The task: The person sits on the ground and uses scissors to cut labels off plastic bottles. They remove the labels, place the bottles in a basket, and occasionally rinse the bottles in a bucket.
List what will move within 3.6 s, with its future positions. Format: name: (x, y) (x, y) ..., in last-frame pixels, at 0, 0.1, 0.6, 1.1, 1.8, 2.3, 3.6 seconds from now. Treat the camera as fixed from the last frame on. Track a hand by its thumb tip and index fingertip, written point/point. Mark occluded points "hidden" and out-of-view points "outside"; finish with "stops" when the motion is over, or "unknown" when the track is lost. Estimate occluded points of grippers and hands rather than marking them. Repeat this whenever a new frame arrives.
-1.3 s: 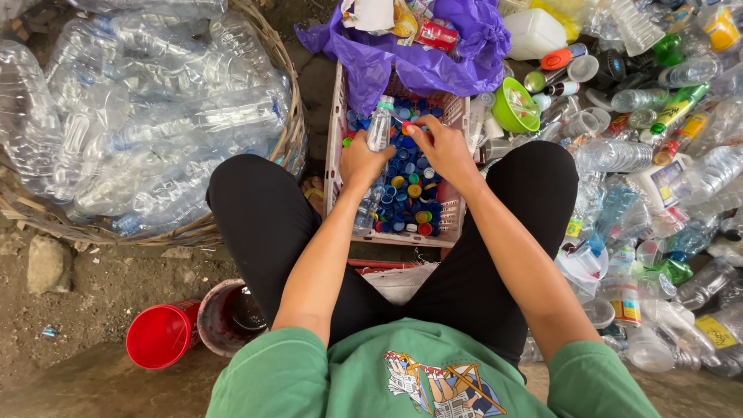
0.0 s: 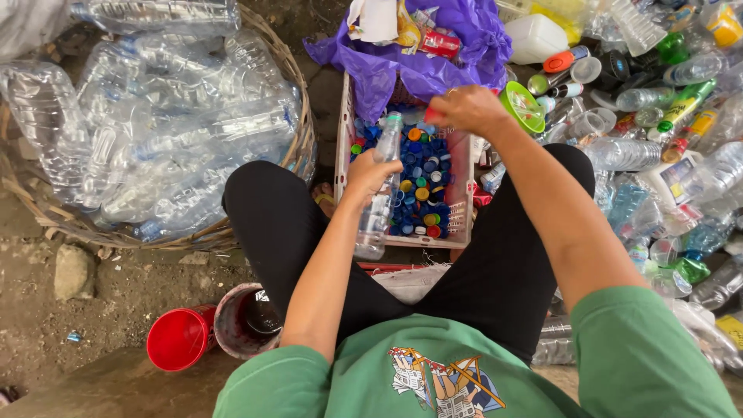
clear plastic bottle: (378, 186) (375, 195) (392, 197) (395, 199) (388, 176) (383, 171) (348, 102)
red utility knife: (434, 115) (565, 59) (450, 115) (446, 121) (454, 110) (429, 129) (414, 145)
teal bottle cap: (394, 118) (390, 124) (412, 131) (415, 131) (429, 138) hidden hidden
left hand: (403, 168)/(386, 161) (393, 176)/(387, 174) (415, 180)/(406, 173) (416, 182)/(410, 179) (396, 141)/(392, 144) (358, 121)/(371, 128) (372, 121)/(360, 121)
right hand: (429, 121)/(443, 104) (519, 72)/(543, 84) (421, 129)/(432, 127) (423, 140)/(424, 130) (433, 130)/(436, 119) (407, 150)/(417, 143) (389, 156)/(404, 154)

